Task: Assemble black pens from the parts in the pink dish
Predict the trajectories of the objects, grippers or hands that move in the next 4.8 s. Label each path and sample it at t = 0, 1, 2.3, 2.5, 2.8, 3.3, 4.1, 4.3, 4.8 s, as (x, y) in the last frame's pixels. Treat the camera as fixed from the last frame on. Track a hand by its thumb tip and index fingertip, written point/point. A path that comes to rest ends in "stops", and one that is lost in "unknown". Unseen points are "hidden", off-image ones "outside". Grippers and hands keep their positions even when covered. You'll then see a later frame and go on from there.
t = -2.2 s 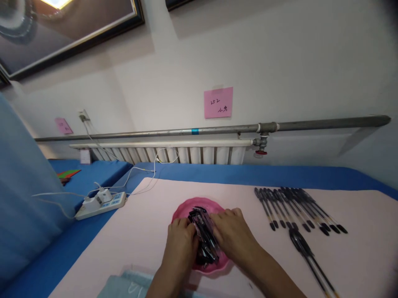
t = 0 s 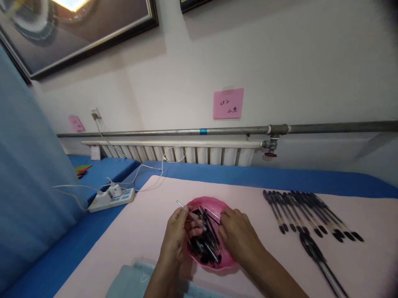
clear pen barrel: (190, 214) (208, 215) (220, 225) (220, 225) (220, 225) (221, 224) (190, 218) (189, 219) (197, 226)
black ink refill: hidden (239, 186) (241, 188) (243, 187) (243, 187) (232, 194) (187, 200) (185, 200) (195, 204)
left hand: (190, 204)/(193, 207) (211, 217)/(214, 209) (222, 228)/(227, 218) (222, 228)/(227, 218) (223, 228)/(229, 218) (222, 228)/(226, 217) (192, 205)/(195, 203) (191, 205)/(193, 202) (198, 210)/(202, 209)
right hand: (223, 222)/(221, 228) (237, 194)/(233, 196) (234, 199)/(233, 198) (234, 199)/(233, 197) (234, 199)/(233, 196) (226, 206)/(227, 207) (237, 220)/(231, 227) (236, 228)/(231, 239) (231, 235)/(228, 241)

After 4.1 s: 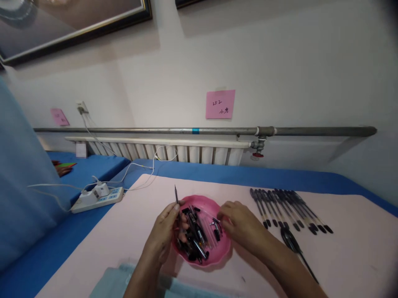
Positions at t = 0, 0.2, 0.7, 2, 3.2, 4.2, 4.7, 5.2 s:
clear pen barrel: (180, 217) (178, 218) (186, 224) (206, 226) (187, 220) (185, 211) stops
black ink refill: (177, 199) (175, 199) (185, 202) (209, 218) hidden hidden hidden hidden
black pen grip: hidden hidden hidden (214, 205) (189, 200) (169, 201) stops
left hand: (182, 203)/(185, 202) (180, 203)/(183, 201) (188, 208)/(191, 207) (209, 226)/(214, 232) (192, 213)/(195, 211) (183, 205)/(183, 205) (185, 205)/(183, 207) (186, 205)/(183, 211)
right hand: (225, 217)/(219, 224) (224, 225)/(218, 235) (219, 232)/(216, 238) (215, 203)/(215, 199) unknown

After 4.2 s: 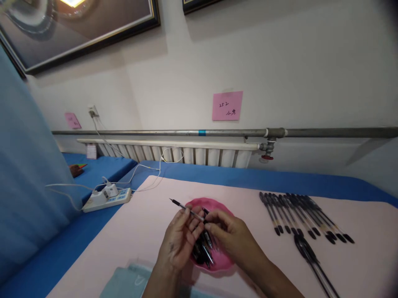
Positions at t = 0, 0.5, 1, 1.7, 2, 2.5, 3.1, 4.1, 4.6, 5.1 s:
clear pen barrel: (193, 214) (193, 213) (192, 214) (193, 215) (193, 215) (192, 215) (192, 215) (211, 221) (237, 208) (239, 206)
black pen grip: (177, 203) (176, 203) (174, 203) (174, 203) (176, 203) (176, 202) (177, 203) (208, 205) (231, 189) (228, 192)
black pen end plug: (206, 222) (206, 221) (206, 221) (206, 222) (206, 224) (204, 225) hidden hidden (242, 227) hidden
left hand: (190, 208)/(191, 208) (193, 208)/(191, 210) (194, 208)/(191, 214) (193, 207)/(191, 213) (193, 207)/(192, 214) (193, 208)/(194, 214) (196, 209)/(197, 215) (219, 227)/(220, 227) (182, 210)/(181, 208) (190, 222)/(195, 219)

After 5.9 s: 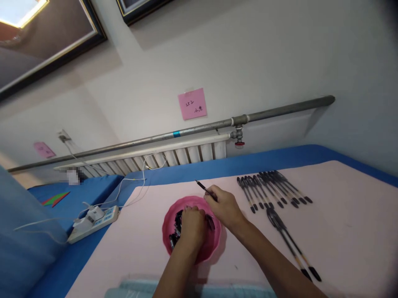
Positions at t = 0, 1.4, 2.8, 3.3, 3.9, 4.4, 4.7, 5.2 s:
clear pen barrel: (213, 197) (187, 217) (187, 218) (188, 219) (187, 220) (186, 221) (183, 220) (165, 215)
black pen grip: (201, 185) (179, 215) (179, 216) (179, 217) (178, 217) (176, 217) (175, 213) (149, 211)
silver pen tip cone: hidden (173, 215) (171, 213) (173, 214) (172, 212) (171, 210) (170, 209) (143, 209)
left hand: (201, 217)/(205, 219) (173, 213)/(172, 211) (170, 208)/(170, 208) (171, 209)/(171, 213) (171, 209)/(173, 210) (171, 210)/(171, 215) (178, 212)/(181, 210) (151, 208)/(156, 200)
right hand: (207, 196)/(205, 198) (189, 216)/(186, 219) (185, 218)/(180, 218) (185, 218)/(180, 219) (184, 219)/(179, 219) (182, 220)/(180, 224) (182, 215)/(184, 223) (212, 211)/(209, 217)

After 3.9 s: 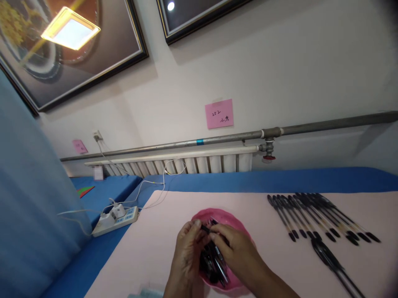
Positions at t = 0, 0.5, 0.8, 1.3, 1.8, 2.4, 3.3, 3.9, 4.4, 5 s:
clear pen barrel: (216, 235) (216, 236) (214, 233) (194, 222) (199, 223) (200, 229) (227, 240) (223, 241) (220, 246) (349, 296)
black pen grip: (206, 229) (204, 230) (204, 224) (175, 217) (182, 216) (191, 213) (229, 231) hidden hidden hidden
black pen end plug: hidden hidden hidden (206, 234) (210, 236) hidden hidden hidden (216, 296) outside
silver pen tip cone: (200, 223) (199, 220) (199, 219) (170, 215) (175, 212) (189, 206) hidden hidden hidden hidden
clear and black pen cap: hidden hidden hidden (232, 243) (232, 243) (230, 243) (233, 206) (226, 216) (219, 218) (336, 260)
left hand: (200, 219)/(200, 221) (201, 221)/(199, 226) (211, 224)/(212, 223) (179, 215)/(182, 206) (189, 218)/(184, 207) (197, 220)/(200, 213) (223, 236)/(230, 239) (223, 232)/(227, 236) (220, 231)/(219, 235) (262, 261)/(259, 251)
right hand: (213, 233)/(206, 232) (211, 234)/(208, 238) (212, 228)/(213, 238) (244, 230)/(240, 236) (238, 241)/(233, 242) (239, 247)/(233, 248) (233, 208)/(229, 206) (226, 220)/(224, 223) (231, 242)/(229, 241) outside

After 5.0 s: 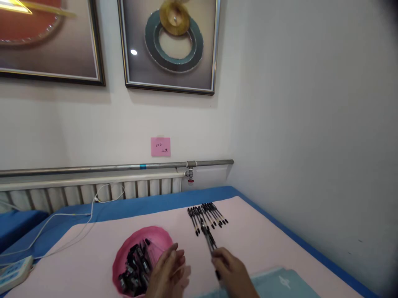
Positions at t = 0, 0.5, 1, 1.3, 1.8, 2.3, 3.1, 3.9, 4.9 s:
clear pen barrel: (213, 254) (225, 251) (221, 244) stops
black pen end plug: (218, 275) (219, 268) (220, 261) (221, 258) hidden hidden hidden hidden hidden
left hand: (175, 249)/(174, 244) (170, 248)/(168, 244) (107, 245)/(106, 241) (115, 243)/(114, 241) (119, 243)/(120, 240) (127, 243)/(130, 243) (121, 244)/(126, 242) (127, 241)/(131, 242) (131, 234)/(134, 238)
right hand: (213, 258)/(210, 261) (232, 253)/(227, 256) (216, 249)/(212, 248) (166, 236)/(163, 244) (157, 247)/(153, 250) (155, 257)/(151, 258) (152, 257)/(148, 265) unknown

